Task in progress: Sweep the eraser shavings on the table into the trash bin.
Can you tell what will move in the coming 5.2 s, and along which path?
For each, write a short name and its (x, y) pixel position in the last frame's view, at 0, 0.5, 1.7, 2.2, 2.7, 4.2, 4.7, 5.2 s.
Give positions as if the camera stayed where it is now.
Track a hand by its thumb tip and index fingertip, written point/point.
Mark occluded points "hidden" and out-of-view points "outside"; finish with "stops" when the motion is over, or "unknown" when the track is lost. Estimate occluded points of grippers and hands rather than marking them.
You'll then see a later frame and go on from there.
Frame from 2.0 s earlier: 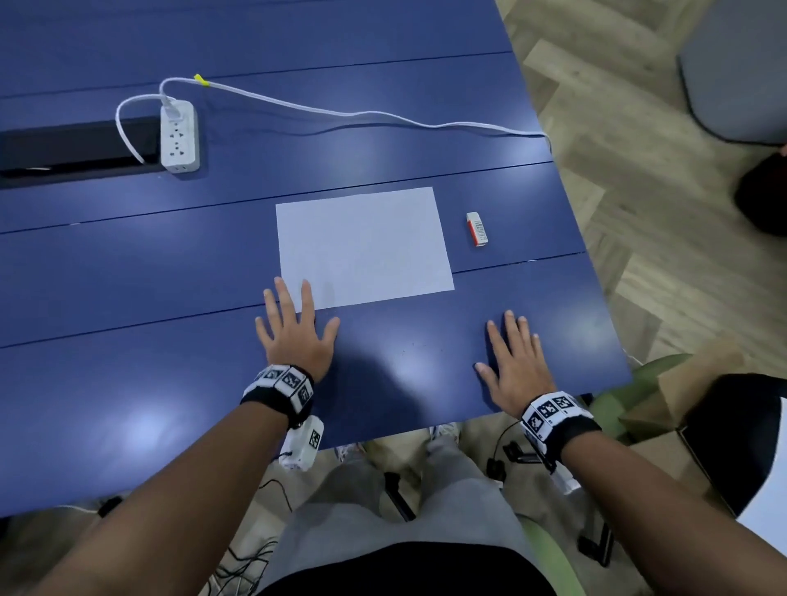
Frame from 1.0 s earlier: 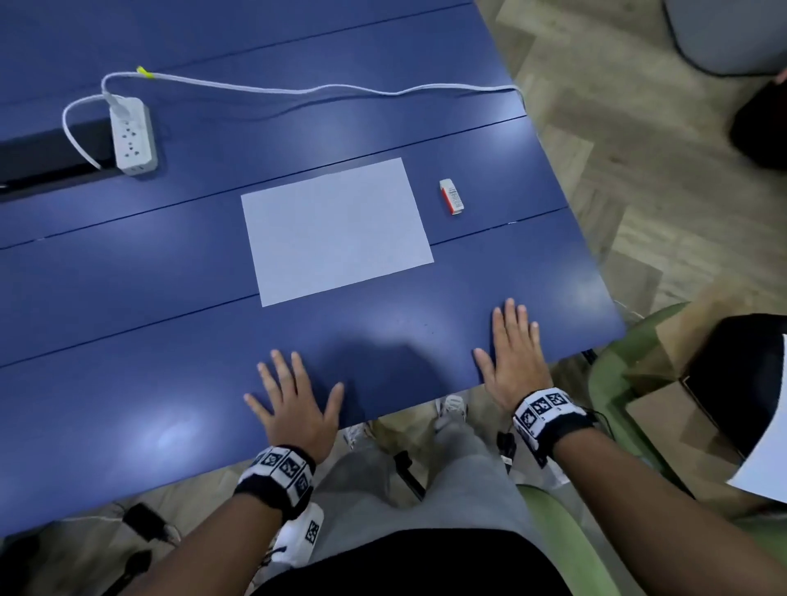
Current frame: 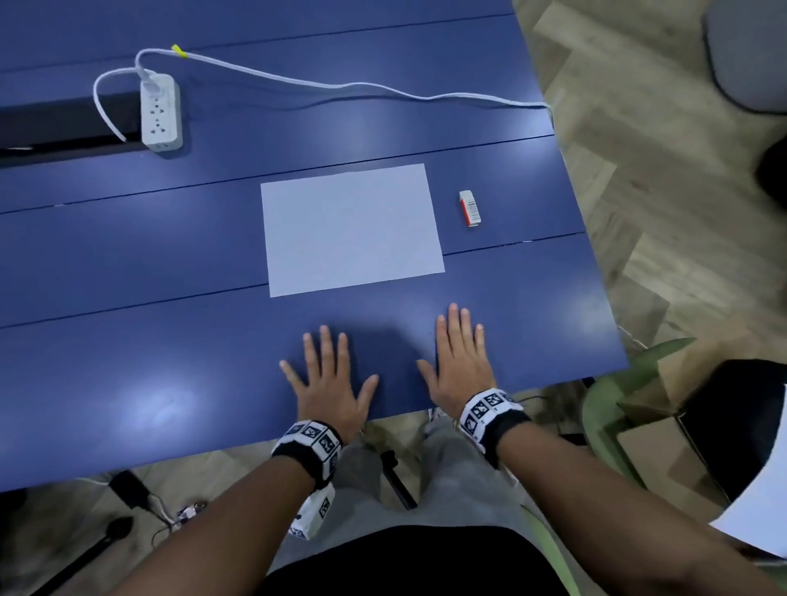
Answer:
left hand: (373, 376)/(342, 342) (360, 345)/(326, 315) (359, 377)/(325, 345) (428, 376)/(413, 332) (344, 377)/(307, 352) (370, 351)/(353, 311) (377, 376)/(362, 339) (367, 319)/(354, 282)
right hand: (423, 360)/(445, 321) (461, 336)/(473, 300) (435, 386)/(433, 338) (438, 377)/(447, 332) (461, 359)/(482, 318) (474, 363)/(488, 326) (445, 336)/(460, 294) (476, 349)/(488, 312)

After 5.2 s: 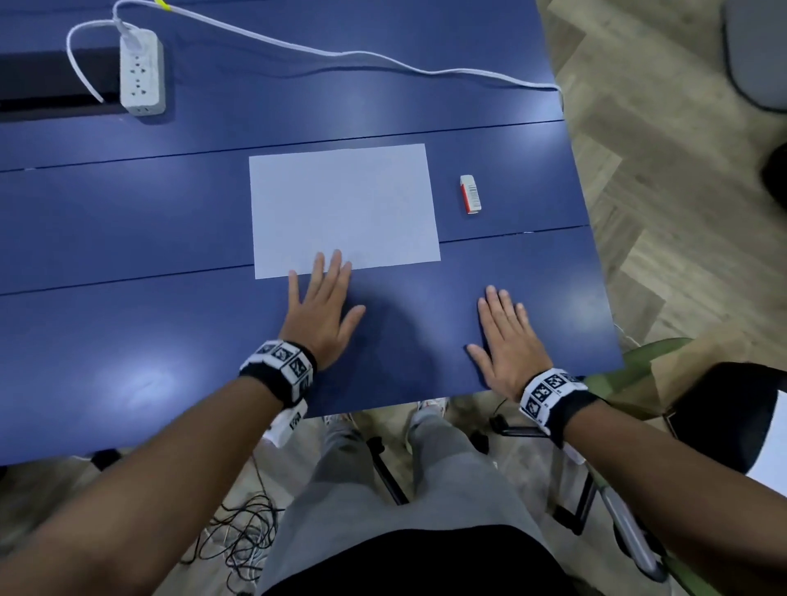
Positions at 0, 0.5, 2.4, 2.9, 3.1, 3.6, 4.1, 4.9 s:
small grey trash bin: hidden hidden (358, 391) (359, 397) (360, 400) (361, 405) (394, 439) (410, 444)
left hand: (359, 307)/(347, 267) (419, 375)/(418, 329) (339, 404)/(328, 395) unknown
right hand: (470, 343)/(485, 305) (451, 375)/(460, 327) (396, 399)/(395, 370) unknown

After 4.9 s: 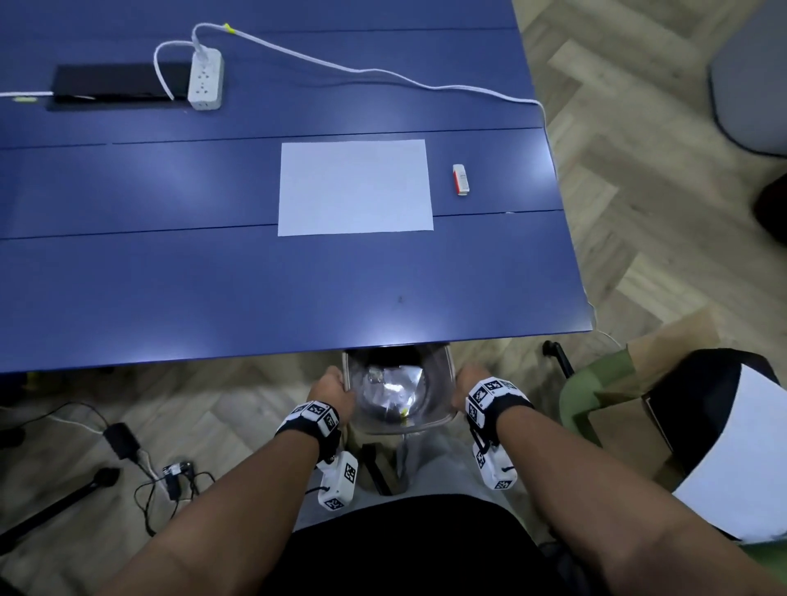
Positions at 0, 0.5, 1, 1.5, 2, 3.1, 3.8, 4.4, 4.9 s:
left hand: (348, 392)/(342, 388) (349, 384)/(342, 382) (349, 385)/(342, 380) (349, 383)/(344, 376) stops
right hand: (462, 411)/(462, 401) (409, 296)/(420, 256) (387, 336)/(391, 288) (419, 317)/(419, 272) (394, 392)/(389, 339) (426, 333)/(425, 290) (413, 332)/(411, 288) (401, 415)/(378, 370) (355, 305)/(349, 263)

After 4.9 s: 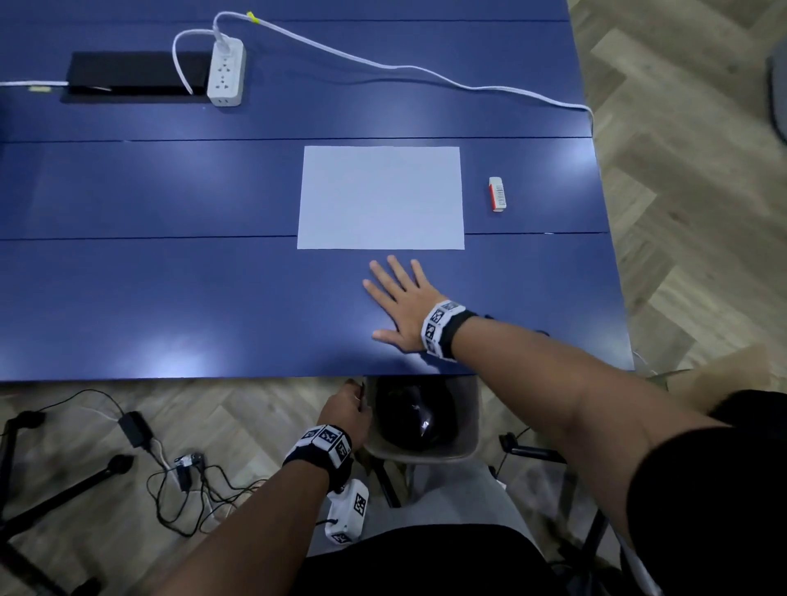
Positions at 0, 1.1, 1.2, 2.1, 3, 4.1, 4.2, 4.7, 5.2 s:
small grey trash bin: (421, 418) (399, 422) (415, 418) (422, 417) (417, 414) (401, 417) (416, 417) (403, 416) (408, 415)
right hand: (376, 332)/(372, 284) (411, 442)/(396, 390) (441, 398)/(436, 352) (429, 342)/(432, 298) (374, 336)/(373, 293) (413, 432)/(400, 382) (439, 389)/(433, 345) (418, 430)/(414, 395) (463, 407)/(467, 395)

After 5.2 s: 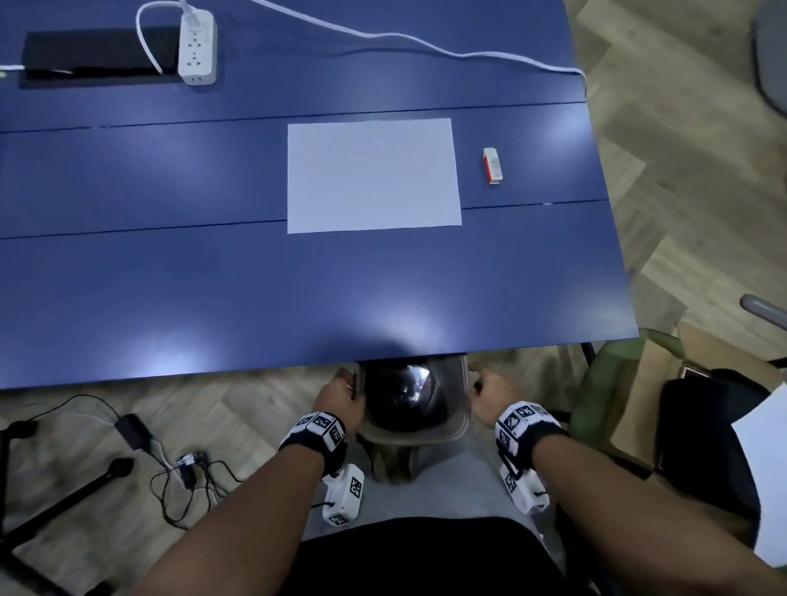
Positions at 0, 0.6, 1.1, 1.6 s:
small grey trash bin: (412, 399) (404, 392) (396, 394) (390, 395)
right hand: (467, 388)/(470, 375) (454, 404)/(432, 348) unknown

